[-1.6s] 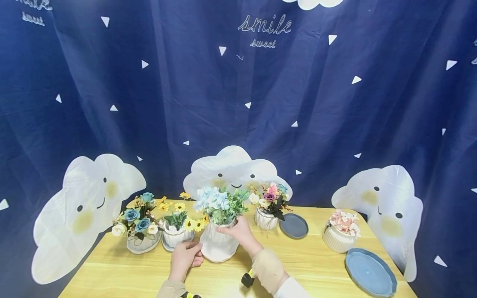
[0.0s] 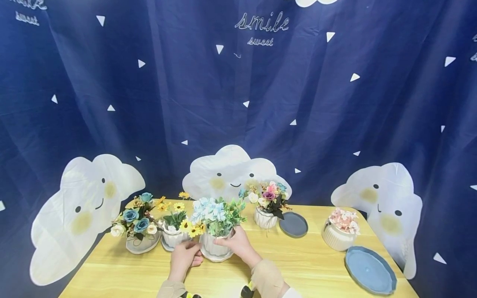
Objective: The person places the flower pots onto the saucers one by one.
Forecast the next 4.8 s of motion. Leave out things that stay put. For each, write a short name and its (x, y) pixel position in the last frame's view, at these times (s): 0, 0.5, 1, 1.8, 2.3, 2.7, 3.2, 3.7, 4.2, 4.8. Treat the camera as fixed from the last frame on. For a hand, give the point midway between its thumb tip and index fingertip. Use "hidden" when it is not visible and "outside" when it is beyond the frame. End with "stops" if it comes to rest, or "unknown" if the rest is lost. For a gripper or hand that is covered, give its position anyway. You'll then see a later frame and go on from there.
right hand: (216, 230) (216, 231) (216, 232) (215, 232) (215, 232) (219, 229) (230, 233) (240, 232) (252, 230) (267, 228)

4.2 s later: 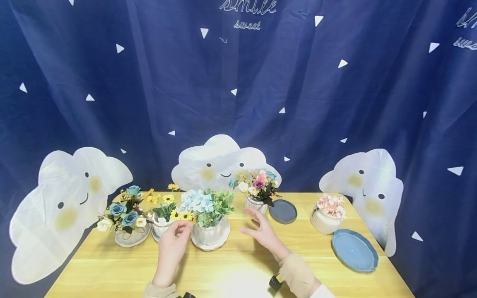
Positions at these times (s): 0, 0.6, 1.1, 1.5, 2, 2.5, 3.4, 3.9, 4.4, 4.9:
left hand: (188, 225) (197, 219) (212, 216) (227, 216) (239, 213) (245, 210) (248, 208) (253, 205) stops
right hand: (243, 220) (258, 217) (277, 212) (287, 213) (293, 217) (293, 219) stops

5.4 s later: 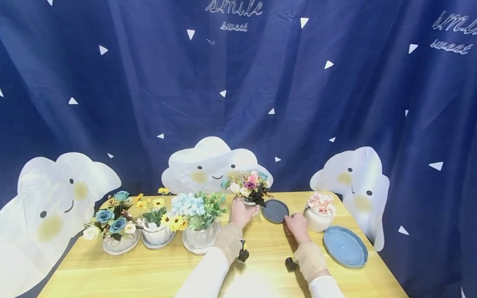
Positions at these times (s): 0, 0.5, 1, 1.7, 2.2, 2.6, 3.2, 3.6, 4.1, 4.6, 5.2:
white marbled pot with pink, purple and white roses: (250, 194) (250, 194) (251, 194) (251, 194) (251, 194) (251, 193) (254, 191) (261, 189) (268, 189) (273, 191) (275, 194)
left hand: (250, 204) (249, 202) (250, 201) (249, 202) (249, 202) (248, 200) (252, 197) (259, 195) (266, 195) (271, 196) (273, 200)

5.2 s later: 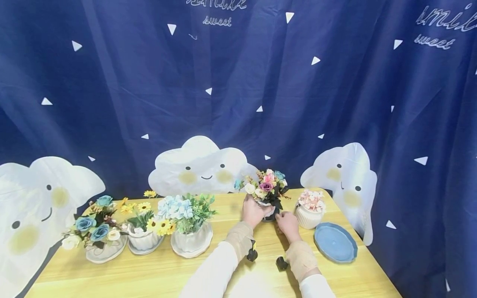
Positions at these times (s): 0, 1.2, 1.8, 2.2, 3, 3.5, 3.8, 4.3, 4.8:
left hand: (263, 199) (265, 203) (265, 203) (265, 203) (269, 206) (262, 209) (260, 213) (253, 220) (249, 222)

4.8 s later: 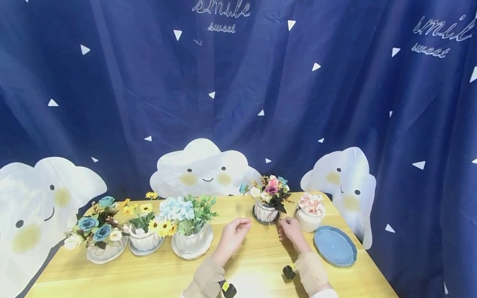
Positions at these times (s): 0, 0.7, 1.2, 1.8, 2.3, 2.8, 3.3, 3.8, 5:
left hand: (250, 224) (253, 229) (259, 233) (268, 234) (277, 233) (288, 227) (295, 219) (300, 218) (303, 218)
right hand: (279, 225) (302, 235) (333, 246) (352, 260) (356, 265) stops

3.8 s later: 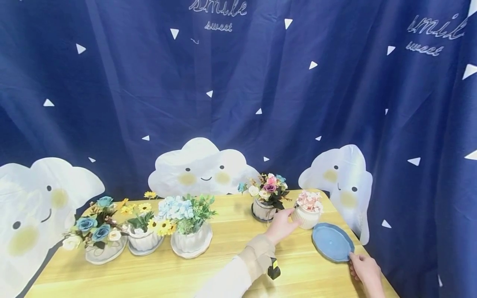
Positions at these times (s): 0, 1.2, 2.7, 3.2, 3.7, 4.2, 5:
cream ribbed pot with pale pink flowers: (308, 210) (308, 210) (309, 209) (309, 209) (309, 210) (311, 207) (316, 203)
left hand: (298, 216) (301, 215) (307, 211) (307, 212) (307, 211) (308, 208) (314, 205)

